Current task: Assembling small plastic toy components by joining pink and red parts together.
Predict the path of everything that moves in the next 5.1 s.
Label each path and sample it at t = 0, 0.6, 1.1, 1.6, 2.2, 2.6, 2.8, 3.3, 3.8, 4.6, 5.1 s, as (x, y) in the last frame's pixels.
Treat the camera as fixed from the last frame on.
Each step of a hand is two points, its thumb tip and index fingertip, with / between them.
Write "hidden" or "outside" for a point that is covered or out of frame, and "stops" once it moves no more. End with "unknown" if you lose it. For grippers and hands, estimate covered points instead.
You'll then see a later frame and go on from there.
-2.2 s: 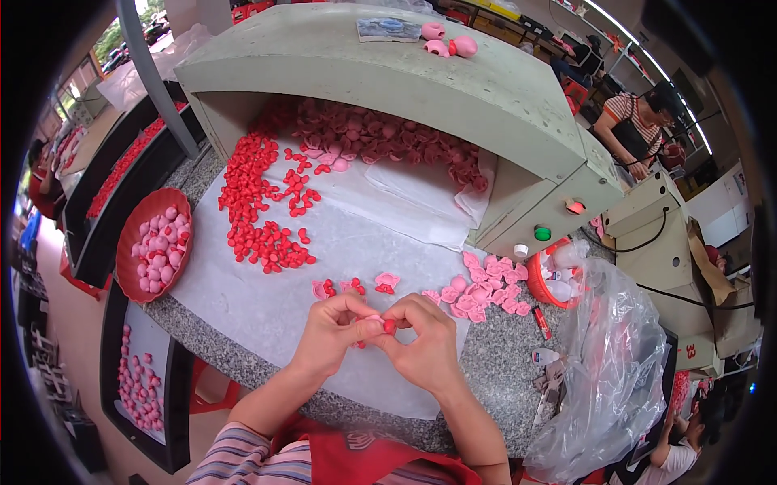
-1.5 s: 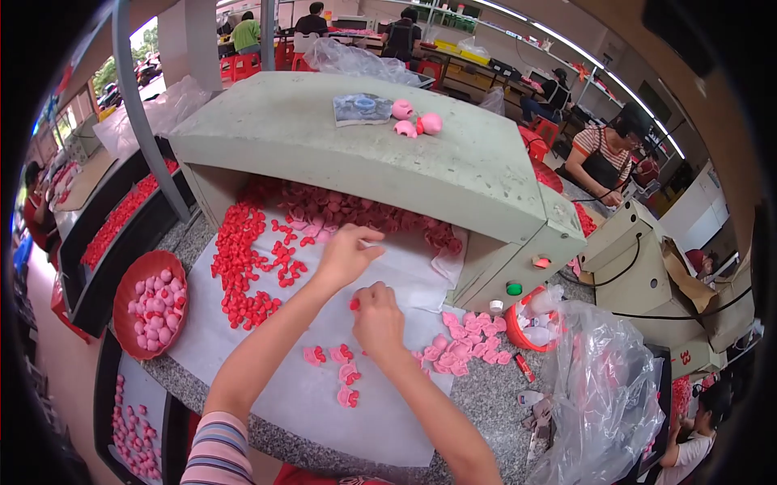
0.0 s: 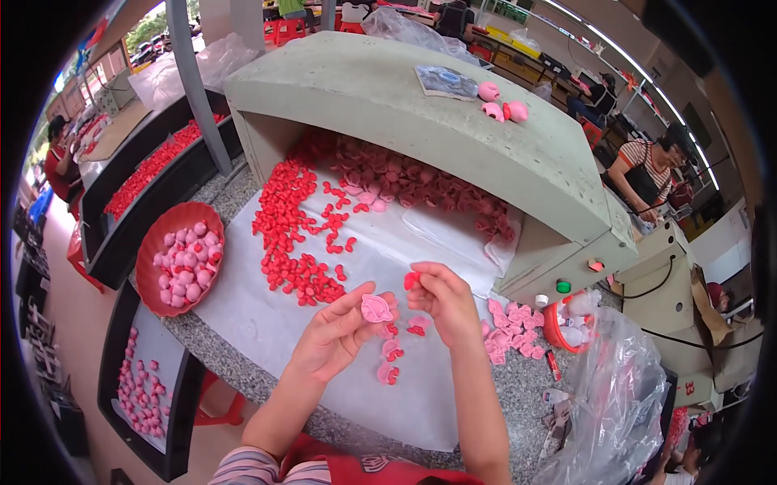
pink plastic shell: (375, 309) (427, 352) (443, 355) (448, 353) (423, 366) (413, 285) stops
red plastic bow: (412, 281) (443, 359) (455, 359) (460, 358) (435, 371) (422, 287) (416, 294) stops
pink plastic shell: hidden hidden hidden hidden hidden hidden hidden hidden (330, 277) (454, 355) (455, 364)
left hand: (351, 310)/(368, 283) (421, 354)/(422, 338) (437, 363)/(440, 345) (435, 358)/(440, 344) (414, 366)/(415, 357) (406, 288)/(410, 282) (414, 277)/(424, 277) (473, 216)/(470, 210) (319, 273)/(328, 256) (449, 368)/(453, 335) (456, 371)/(457, 359)
right hand: (414, 278)/(408, 267) (429, 368)/(443, 349) (425, 365)/(445, 351) (429, 363)/(448, 352) (415, 370)/(427, 360) (432, 343)/(448, 321) (445, 359)/(456, 344) (428, 355)/(433, 345) (354, 246)/(356, 233) (467, 378)/(482, 351) (455, 386)/(475, 367)

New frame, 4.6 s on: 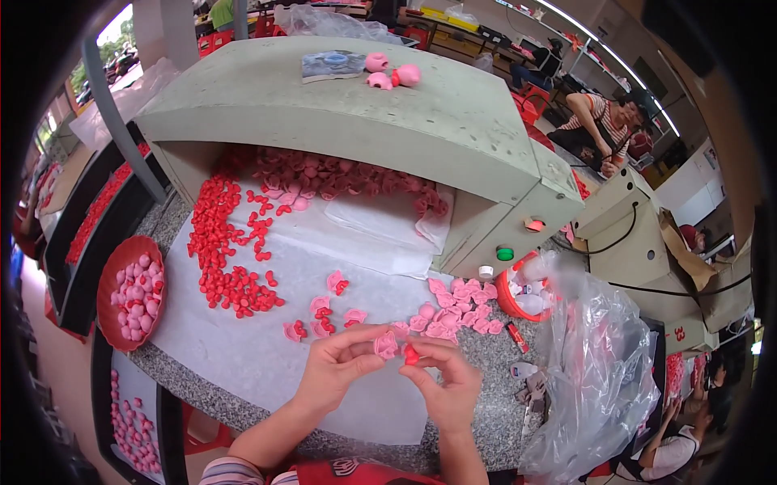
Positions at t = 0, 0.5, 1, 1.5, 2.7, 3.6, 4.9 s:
pink plastic shell: (385, 346) (394, 354) (399, 366) hidden hidden (410, 384) (393, 390)
red plastic bow: (410, 354) (408, 362) (410, 371) (388, 362) hidden (421, 387) (408, 390)
left hand: (381, 360)/(381, 324) (393, 361)/(393, 349) (402, 369)/(393, 359) (377, 359)/(377, 353) (390, 376)/(390, 369) (402, 385)/(406, 373) (392, 392)/(393, 381)
right hand: (405, 367)/(416, 336) (393, 377)/(410, 355) (389, 370)/(410, 362) (385, 370)/(395, 355) (391, 390)/(406, 372) (409, 399)/(420, 382) (387, 402)/(405, 385)

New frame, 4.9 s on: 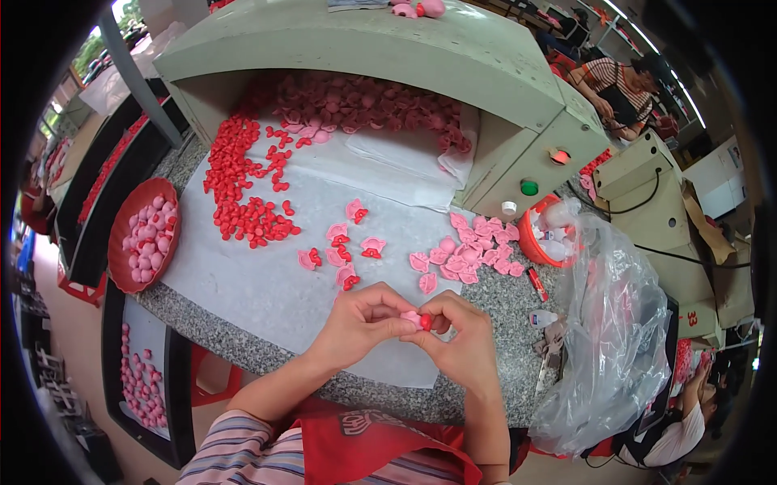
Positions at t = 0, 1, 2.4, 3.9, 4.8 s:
pink plastic shell: (410, 318) (307, 254) (326, 201) stops
red plastic bow: (426, 321) (320, 258) (334, 198) stops
pink plastic shell: hidden hidden hidden (420, 284) (424, 314)
red plastic bow: hidden hidden hidden (455, 296) (438, 316)
left hand: (408, 324)/(410, 312) (306, 260)/(304, 248) (454, 151)/(444, 135) (409, 278)/(426, 258) (419, 319)/(430, 298)
right hand: (403, 335)/(422, 318) (318, 258)/(315, 245) (425, 300)/(429, 282) (463, 299)/(455, 286) (439, 326)/(443, 307)

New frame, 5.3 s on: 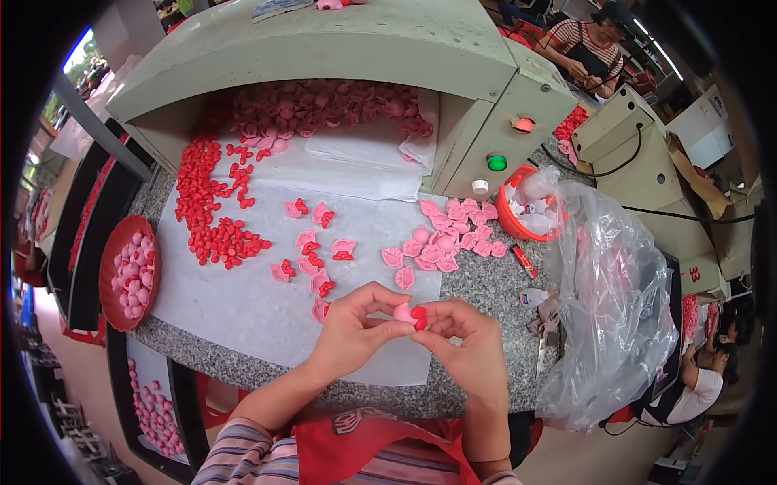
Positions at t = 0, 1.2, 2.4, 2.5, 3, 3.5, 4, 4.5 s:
pink plastic shell: (403, 313) (395, 326) (363, 342) (352, 321) (360, 221) (354, 221) (347, 221) (347, 221)
red plastic bow: (419, 318) (409, 330) (374, 347) (365, 327) (356, 227) (350, 228) (342, 229) (342, 229)
pink plastic shell: hidden hidden hidden hidden hidden hidden (235, 278) (344, 288)
red plastic bow: hidden hidden hidden hidden hidden hidden (257, 194) (366, 296)
left hand: (407, 330)/(407, 303) (396, 336)/(400, 312) (362, 346)/(362, 333) (352, 330)/(353, 314) (397, 141)/(395, 135) (356, 111)/(348, 97) (213, 285)/(226, 252) (338, 301)/(341, 262)
right hand: (416, 337)/(421, 313) (400, 330)/(416, 322) (360, 345)/(376, 340) (351, 328)/(367, 321) (370, 234)/(366, 217) (325, 222)/(319, 213) (260, 201)/(258, 191) (369, 310)/(369, 280)

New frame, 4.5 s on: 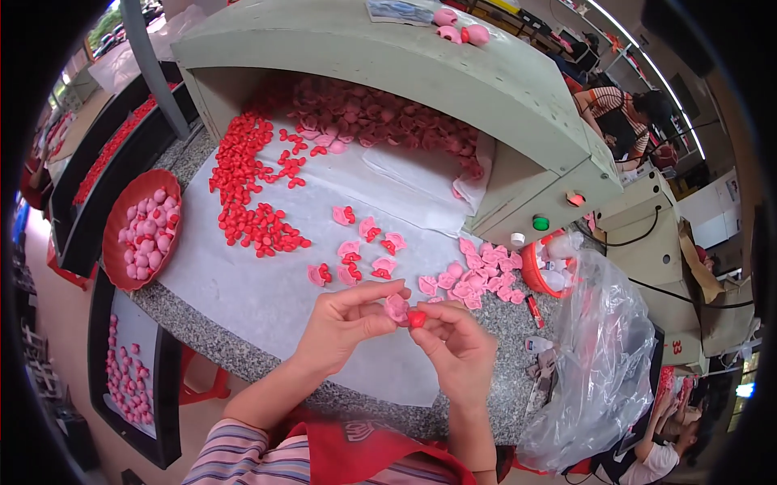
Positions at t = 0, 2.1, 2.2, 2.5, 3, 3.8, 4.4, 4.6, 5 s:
pink plastic shell: (396, 308) (410, 333) (410, 332) (406, 322) (409, 331) (408, 344) (382, 343) (393, 297) (383, 306)
red plastic bow: (416, 319) (424, 340) (424, 340) (420, 334) (421, 338) (423, 350) (395, 349) (400, 297) (380, 313)
left hand: (389, 319)/(397, 282) (409, 346)/(415, 319) (409, 345)/(414, 318) (406, 337)/(410, 312) (410, 344)/(412, 324) (411, 354)/(410, 338) (383, 353)/(385, 333) (382, 249)/(380, 225) (485, 165)/(471, 153)
right hand: (415, 333)/(423, 305) (415, 352)/(425, 322) (414, 352)/(424, 322) (407, 350)/(420, 322) (406, 345)/(420, 330) (402, 354)/(422, 345) (378, 351)/(394, 343) (397, 303)/(404, 291) (396, 329)/(404, 304)

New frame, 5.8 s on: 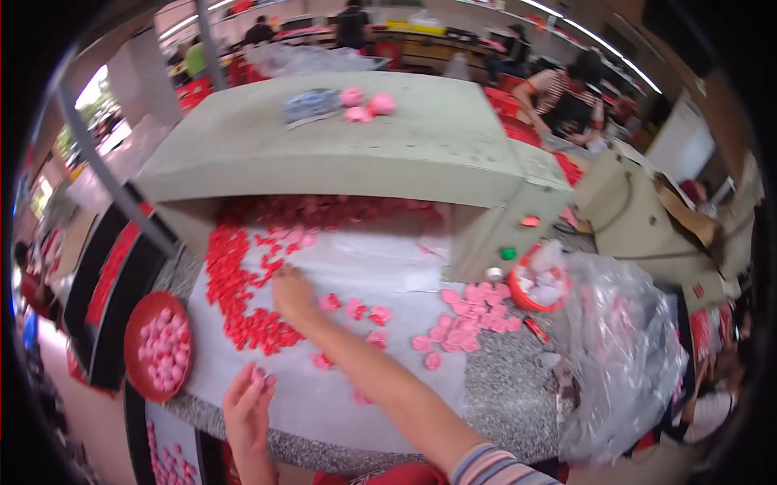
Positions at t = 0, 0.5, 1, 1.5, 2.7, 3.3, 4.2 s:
pink plastic shell: (259, 376) (366, 350) (420, 379) (431, 382) hidden (367, 400) hidden
red plastic bow: hidden (427, 354) (453, 374) (445, 383) (430, 413) (378, 401) (287, 318)
left hand: (255, 385)/(253, 364) (353, 360)/(360, 341) (418, 388)/(420, 368) (429, 390)/(436, 365) (412, 418)/(415, 409) (366, 407)/(364, 391) (261, 296)/(262, 282)
right hand: (282, 286)/(282, 280) (414, 363)/(412, 351) (449, 386)/(446, 362) (444, 395)/(445, 372) (421, 425)/(438, 413) (372, 406)/(372, 393) (296, 321)/(295, 313)

